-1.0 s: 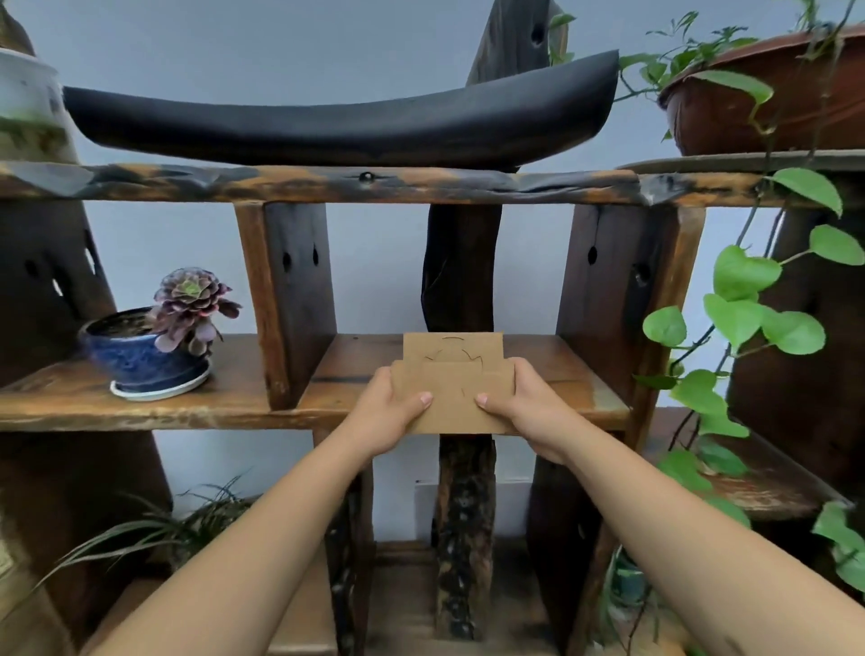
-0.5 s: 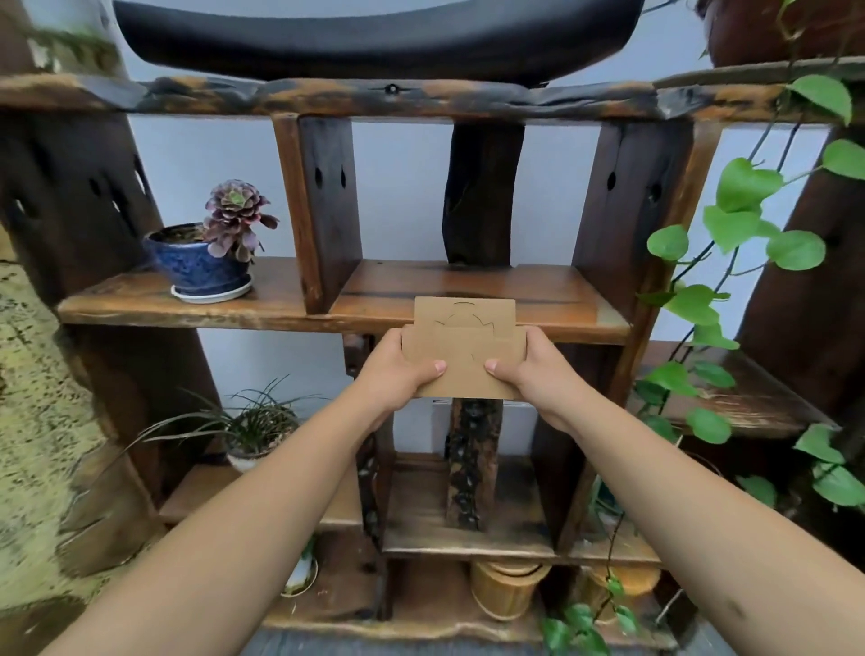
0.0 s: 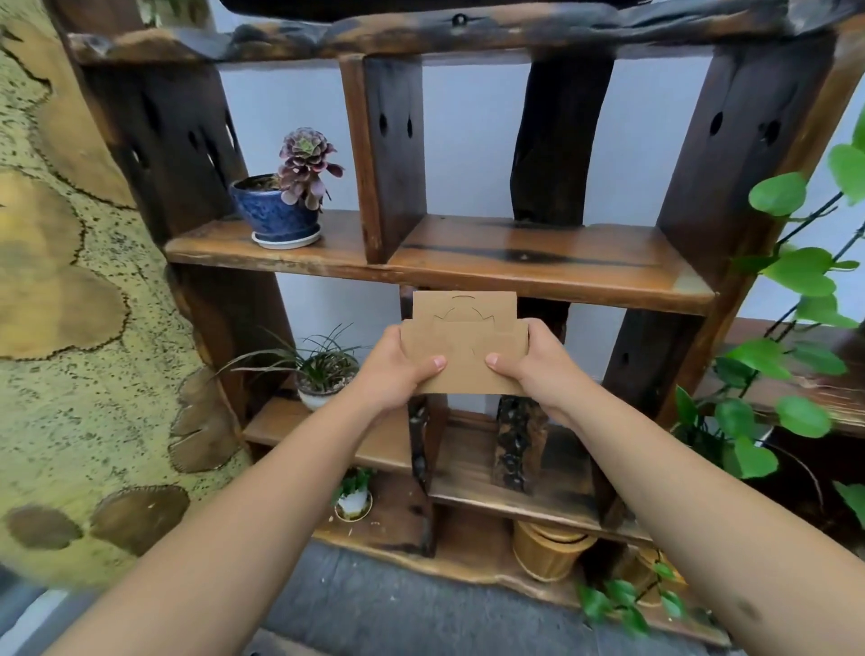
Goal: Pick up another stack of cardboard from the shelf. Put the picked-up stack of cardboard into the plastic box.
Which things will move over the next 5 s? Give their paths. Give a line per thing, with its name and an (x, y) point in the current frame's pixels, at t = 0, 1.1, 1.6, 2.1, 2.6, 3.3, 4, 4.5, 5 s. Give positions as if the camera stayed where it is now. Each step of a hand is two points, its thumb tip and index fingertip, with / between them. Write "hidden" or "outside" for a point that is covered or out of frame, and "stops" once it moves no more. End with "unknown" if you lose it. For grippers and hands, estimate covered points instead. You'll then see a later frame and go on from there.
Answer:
stack of brown cardboard: (464, 344) outside outside hidden hidden hidden hidden hidden hidden
left hand: (443, 356)/(422, 334) outside outside unknown
right hand: (484, 352)/(501, 329) outside/(11, 522) outside unknown

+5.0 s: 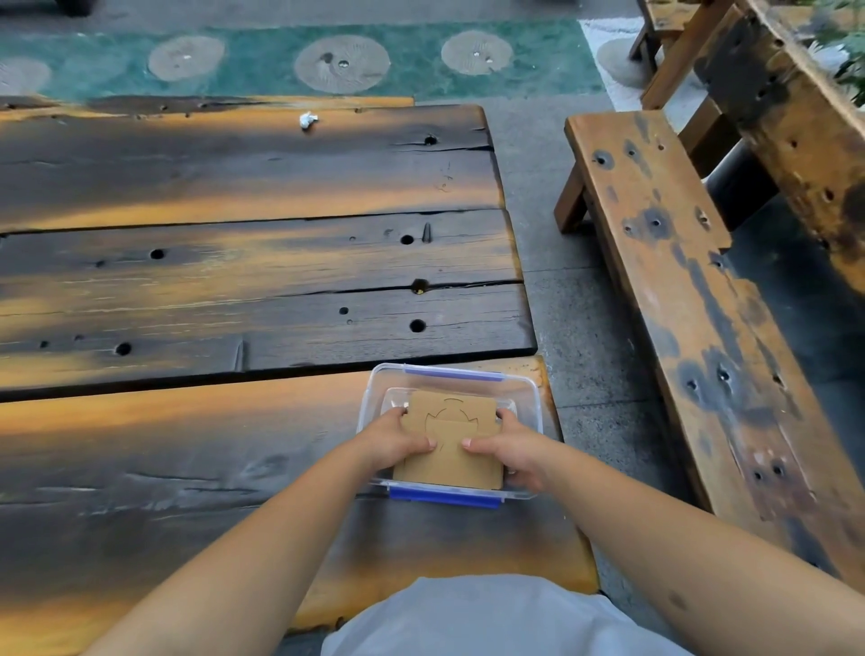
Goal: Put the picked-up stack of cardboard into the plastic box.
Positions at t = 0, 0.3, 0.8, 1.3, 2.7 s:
stack of brown cardboard: (450, 440) (452, 440) (452, 443) (455, 446) (483, 449)
left hand: (439, 442)/(414, 414) (448, 437)/(432, 399) (447, 441)/(411, 383) (448, 448)/(429, 404) (461, 433)/(448, 433)
right hand: (458, 442)/(481, 418) (455, 435)/(474, 413) (452, 444)/(483, 401) (454, 441)/(486, 401) (524, 422)/(534, 419)

